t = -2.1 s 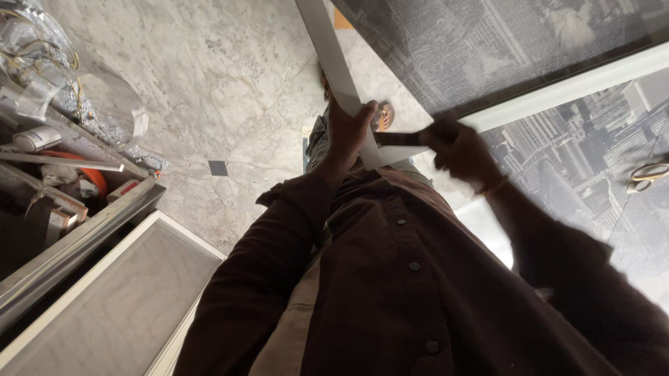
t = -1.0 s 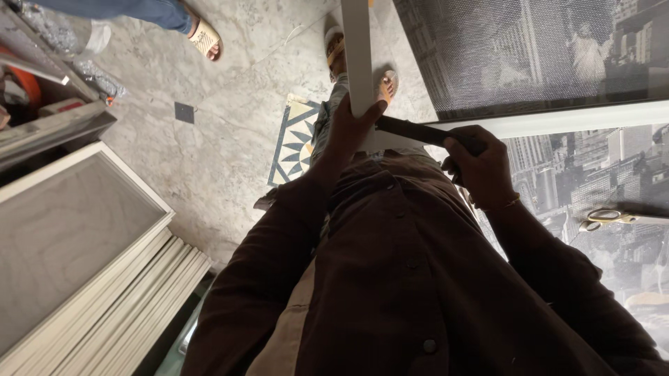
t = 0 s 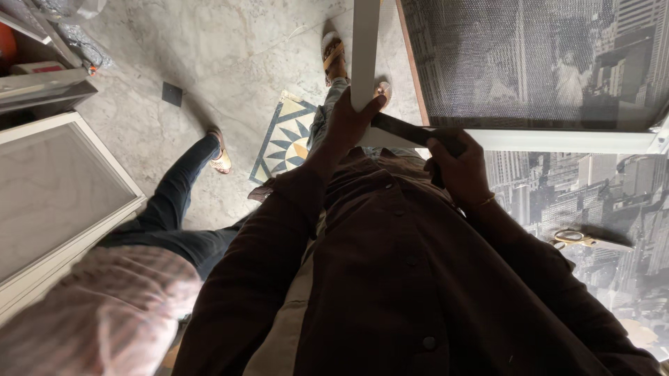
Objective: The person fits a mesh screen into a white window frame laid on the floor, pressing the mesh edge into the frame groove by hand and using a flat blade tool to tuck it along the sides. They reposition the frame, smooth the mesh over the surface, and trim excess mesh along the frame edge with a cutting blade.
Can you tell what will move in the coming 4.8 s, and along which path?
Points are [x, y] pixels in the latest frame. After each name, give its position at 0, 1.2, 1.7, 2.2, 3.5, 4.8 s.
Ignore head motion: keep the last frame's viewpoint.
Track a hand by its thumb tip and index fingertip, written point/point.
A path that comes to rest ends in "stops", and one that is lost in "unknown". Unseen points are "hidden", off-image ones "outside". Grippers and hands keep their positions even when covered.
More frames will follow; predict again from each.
white window frame with mesh screen: [523, 57] [528, 27] [531, 22] [526, 17] outside outside
steel try square blade with black handle: [416, 135] [419, 103] [414, 103] [403, 99] [399, 69] [402, 63]
left hand: [382, 97]/[372, 88] [376, 91]/[374, 89] [376, 92]/[374, 94] [374, 93]/[371, 94] [372, 76]/[374, 79] [377, 75]/[378, 84]
right hand: [433, 142]/[434, 138] [436, 99]/[435, 93] [427, 98]/[428, 92] [412, 95]/[416, 88] [409, 55]/[414, 51] [410, 49]/[415, 43]

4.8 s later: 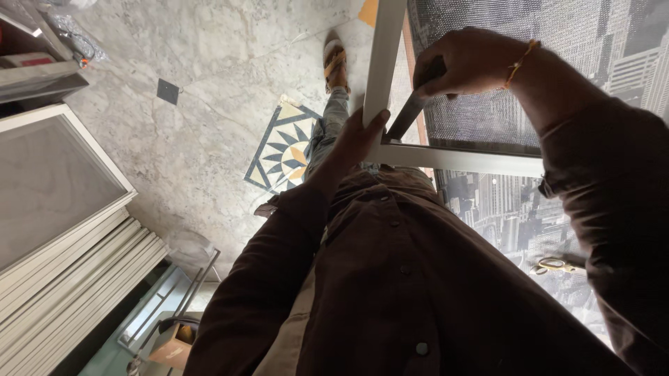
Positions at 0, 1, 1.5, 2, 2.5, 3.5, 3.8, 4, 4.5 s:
white window frame with mesh screen: [549, 52] [581, 42] [590, 26] outside outside outside stops
steel try square blade with black handle: [412, 107] [413, 113] [491, 128] [597, 142] [609, 155] [610, 172] [608, 178] [608, 188] [609, 174]
left hand: [387, 110]/[386, 115] [394, 110]/[396, 111] [394, 121]/[395, 121] [522, 167]/[530, 140] [565, 145]/[557, 151] [571, 171]/[566, 176] [571, 184]/[566, 196] [577, 196]/[575, 211] [565, 171]/[559, 182]
right hand: [421, 96]/[425, 89] [407, 115]/[408, 107] [484, 122]/[482, 119] [508, 191]/[532, 168] outside [658, 180]/[666, 179] stops

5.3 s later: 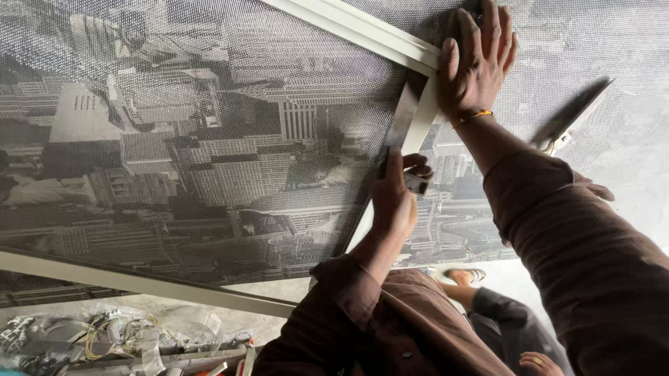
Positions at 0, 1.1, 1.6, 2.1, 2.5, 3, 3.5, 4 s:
white window frame with mesh screen: [188, 131] [188, 131] [79, 187] [90, 142] [92, 228] [100, 267] outside outside
steel try square blade with black handle: [401, 125] [364, 235] [447, 196] [504, 142] [504, 142] hidden hidden hidden
left hand: [396, 151]/[413, 157] [332, 244]/[349, 249] [401, 240]/[386, 215] [263, 281]/[250, 286] [245, 356]/[246, 348] outside/[273, 375] outside outside
right hand: [446, 37]/[461, 3] [453, 51]/[476, 11] [441, 224]/[424, 214] [434, 164]/[410, 169] [422, 112]/[431, 82] [288, 174]/[321, 150] [151, 371]/[154, 330] outside

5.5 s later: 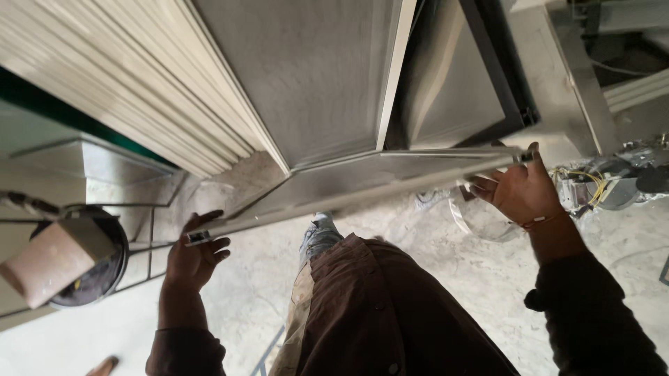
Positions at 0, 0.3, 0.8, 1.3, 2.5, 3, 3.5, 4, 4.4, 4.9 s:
white window frame with mesh screen: [355, 178] [342, 134] [332, 99] [325, 95] [327, 39] [327, 39] [327, 39] hidden hidden hidden
left hand: [195, 216]/[222, 212] [159, 120]/[197, 131] [154, 59]/[189, 70] [157, 53]/[188, 58] [314, 251]/[319, 266] [280, 292]/[279, 293] outside outside outside outside
right hand: [535, 145]/[488, 147] [545, 74]/[531, 83] outside outside [360, 34]/outside [325, 205]/[316, 197] [265, 279]/[267, 270] [141, 360]/[151, 346] outside outside

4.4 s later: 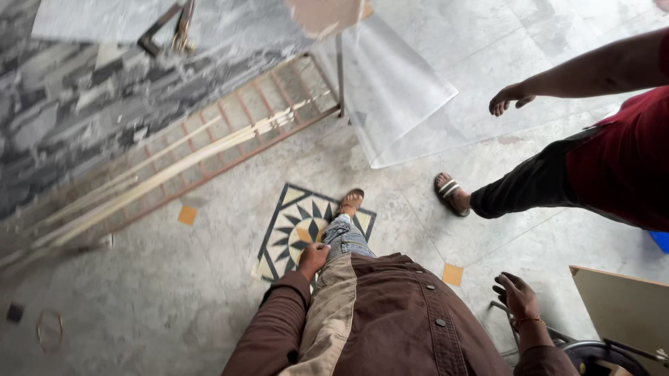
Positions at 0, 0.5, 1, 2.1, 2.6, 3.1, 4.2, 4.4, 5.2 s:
left hand: [334, 237]/[329, 241] [344, 167]/[336, 167] [467, 180]/[458, 181] [585, 136]/[571, 140] [519, 134]/[506, 144] [580, 120]/[560, 131] [629, 153]/[601, 165] [647, 146]/[618, 157] [619, 161]/[596, 160]
right hand: [497, 271]/[494, 267] [448, 305]/[447, 307] [527, 320]/[520, 321] outside outside outside outside outside outside

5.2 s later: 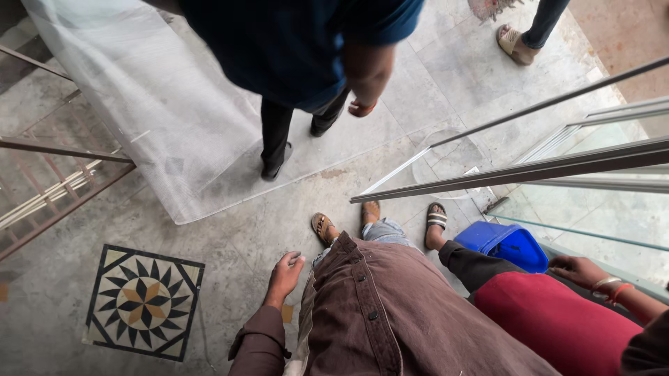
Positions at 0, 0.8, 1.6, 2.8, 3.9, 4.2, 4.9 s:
empty white window frame: [544, 136] [382, 109] [60, 329] outside outside outside outside
left hand: [306, 252]/[301, 245] [225, 258]/[250, 250] outside outside outside outside outside
right hand: [536, 264]/[533, 259] [470, 157]/[465, 155] [92, 181]/[93, 190] outside outside outside outside

